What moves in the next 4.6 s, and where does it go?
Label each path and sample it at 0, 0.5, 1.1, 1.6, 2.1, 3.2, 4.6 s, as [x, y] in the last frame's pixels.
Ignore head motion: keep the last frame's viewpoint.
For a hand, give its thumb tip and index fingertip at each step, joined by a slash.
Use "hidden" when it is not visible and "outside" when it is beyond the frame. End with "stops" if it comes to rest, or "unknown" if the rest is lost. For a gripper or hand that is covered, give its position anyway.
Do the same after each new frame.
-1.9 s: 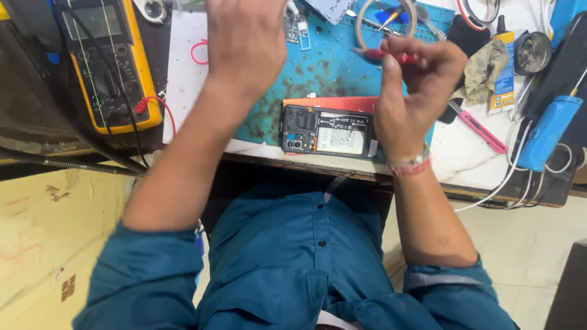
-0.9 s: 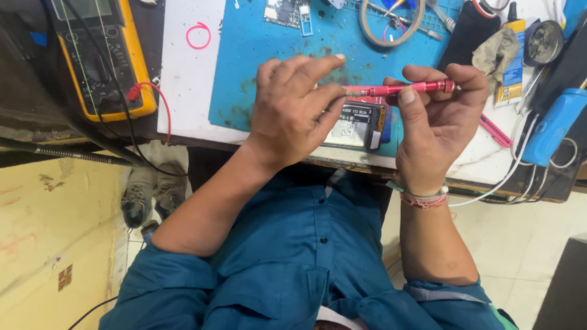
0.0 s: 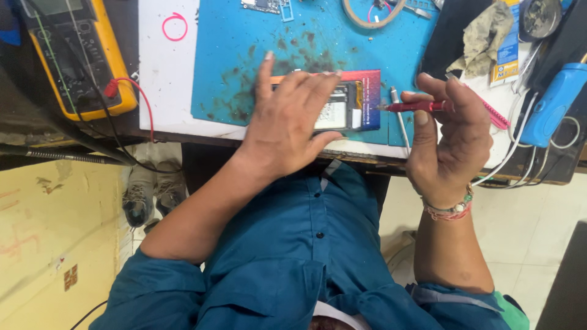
red precision screwdriver: [417, 106] [407, 84] [385, 101] [376, 106] [363, 103] [368, 89] [385, 59]
left hand: [342, 138]/[335, 71] [337, 139]/[331, 81] [334, 138]/[329, 78] [333, 138]/[329, 79] [334, 141]/[330, 81] [334, 141]/[332, 82] [320, 73]/[319, 63]
right hand: [421, 112]/[450, 84] [408, 87]/[436, 59] [388, 101]/[406, 68] [365, 104]/[379, 87] [362, 118]/[381, 106] [371, 89]/[402, 95] [390, 62]/[426, 39]

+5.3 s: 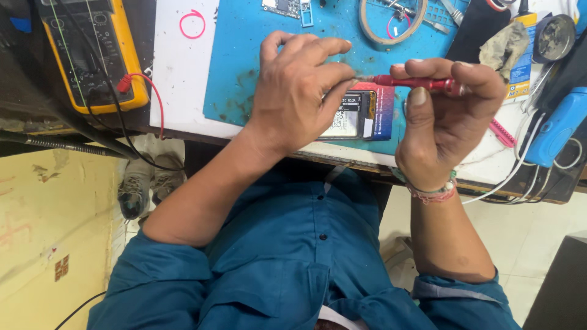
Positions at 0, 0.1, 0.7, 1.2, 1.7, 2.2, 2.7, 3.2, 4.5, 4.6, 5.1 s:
red precision screwdriver: [413, 82] [417, 88] [428, 106] [423, 90] [407, 88] [408, 91] [404, 88] [409, 81] [369, 32] [382, 42] [398, 92]
left hand: [350, 85]/[349, 78] [353, 90]/[352, 81] [364, 109]/[366, 101] [363, 141]/[361, 74] [361, 142]/[360, 74] [361, 142]/[362, 79] [363, 142]/[361, 82] [363, 140]/[361, 82] [343, 111]/[329, 76] [326, 94]/[308, 64] [340, 101]/[339, 94]
right hand: [416, 88]/[455, 76] [420, 95]/[458, 83] [427, 104]/[469, 95] [424, 96]/[455, 72] [411, 91]/[422, 68] [401, 92]/[429, 90] [403, 97]/[426, 89] [399, 97]/[421, 81] [370, 31]/[396, 2] [381, 45]/[409, 19] [402, 95]/[435, 80]

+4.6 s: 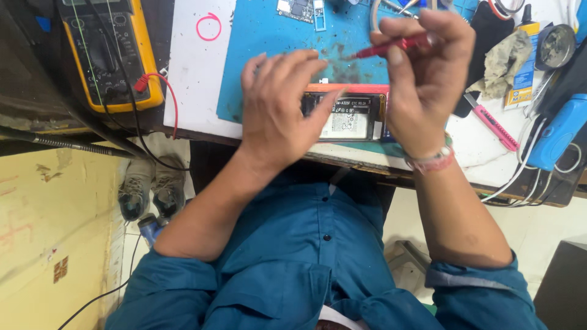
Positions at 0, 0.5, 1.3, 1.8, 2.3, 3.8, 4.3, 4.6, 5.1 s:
red precision screwdriver: [394, 46] [409, 94] [421, 136] [410, 138] [412, 138] [418, 132] [428, 135] [441, 135] [443, 135]
left hand: [337, 95]/[321, 66] [351, 102]/[350, 95] [360, 144]/[361, 86] [359, 146]/[361, 85] [357, 146]/[359, 88] [360, 140]/[356, 82] [365, 142]/[363, 97] [379, 142]/[376, 130] [387, 145]/[387, 126]
right hand: [393, 49]/[422, 24] [412, 97]/[445, 83] [425, 142]/[448, 122] [409, 142]/[422, 127] [399, 139]/[411, 122] [412, 138]/[433, 123] [424, 139]/[454, 123] [441, 137]/[478, 122] [443, 138]/[480, 120]

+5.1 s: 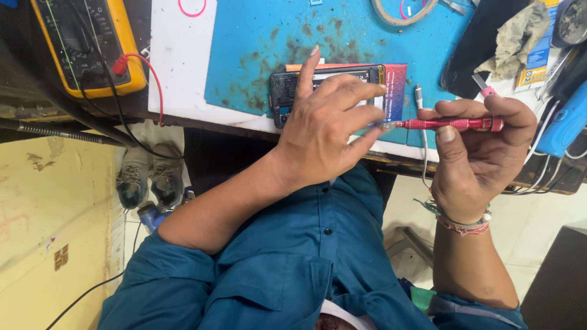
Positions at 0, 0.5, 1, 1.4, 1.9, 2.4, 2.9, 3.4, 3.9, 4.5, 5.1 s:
red precision screwdriver: [445, 124] [466, 124] [451, 131] [450, 132] [442, 130] [416, 127] [403, 125] [376, 120] [388, 120] [379, 118] [385, 123]
left hand: [384, 134]/[385, 113] [383, 122]/[375, 114] [382, 131]/[378, 118] [382, 130]/[379, 119] [382, 135]/[377, 105] [369, 133]/[366, 105] [368, 133]/[365, 106] [364, 133]/[363, 103] [361, 137]/[361, 104] [355, 141]/[359, 101] [357, 143]/[362, 103]
right hand: [445, 127]/[486, 107] [465, 126]/[512, 111] [449, 131]/[498, 118] [446, 133]/[490, 120] [438, 136]/[488, 113] [412, 130]/[440, 108] [402, 127]/[416, 115] [386, 131]/[416, 128] [388, 139]/[411, 131] [387, 130]/[424, 137] [393, 127]/[435, 142]

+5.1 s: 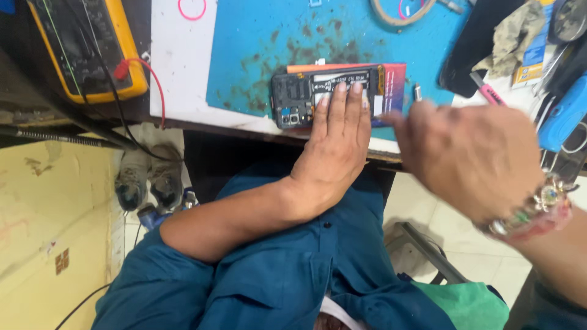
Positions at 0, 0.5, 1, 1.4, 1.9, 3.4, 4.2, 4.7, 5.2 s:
red precision screwdriver: [383, 119] [449, 63] [422, 50] [401, 39] [375, 26] [406, 71] [416, 94] [457, 112] [449, 109]
opened black smartphone: [327, 97] [330, 99] [349, 100] stops
left hand: [355, 141]/[359, 101] [373, 157]/[368, 106] [351, 130]/[346, 65] [354, 106]/[344, 62] [311, 42]/[306, 32] [341, 79]/[340, 66] [357, 92]/[358, 81] [378, 150]/[376, 114] [373, 162]/[374, 113]
right hand: [391, 123]/[432, 137] [431, 55]/[452, 51] outside outside [378, 31]/outside [413, 77]/[450, 54] [415, 97]/[458, 70] [461, 115]/[498, 96] [455, 112]/[485, 93]

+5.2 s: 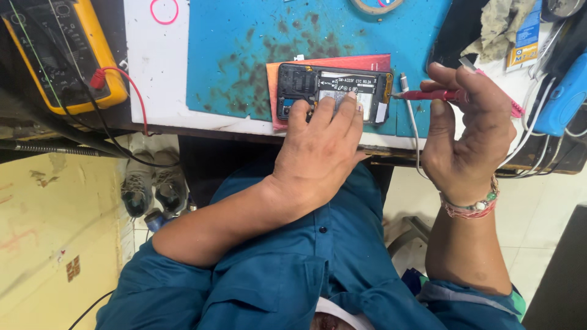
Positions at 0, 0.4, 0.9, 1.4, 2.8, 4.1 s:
left hand: [360, 156]/[356, 105] [356, 159]/[356, 103] [347, 155]/[353, 107] [347, 155]/[353, 107] [351, 155]/[357, 104] [356, 165]/[357, 108]
right hand: [437, 98]/[464, 75] [433, 87]/[445, 69] [430, 97]/[447, 86] [419, 94]/[436, 87] [429, 96]/[469, 79] [421, 94]/[447, 90]

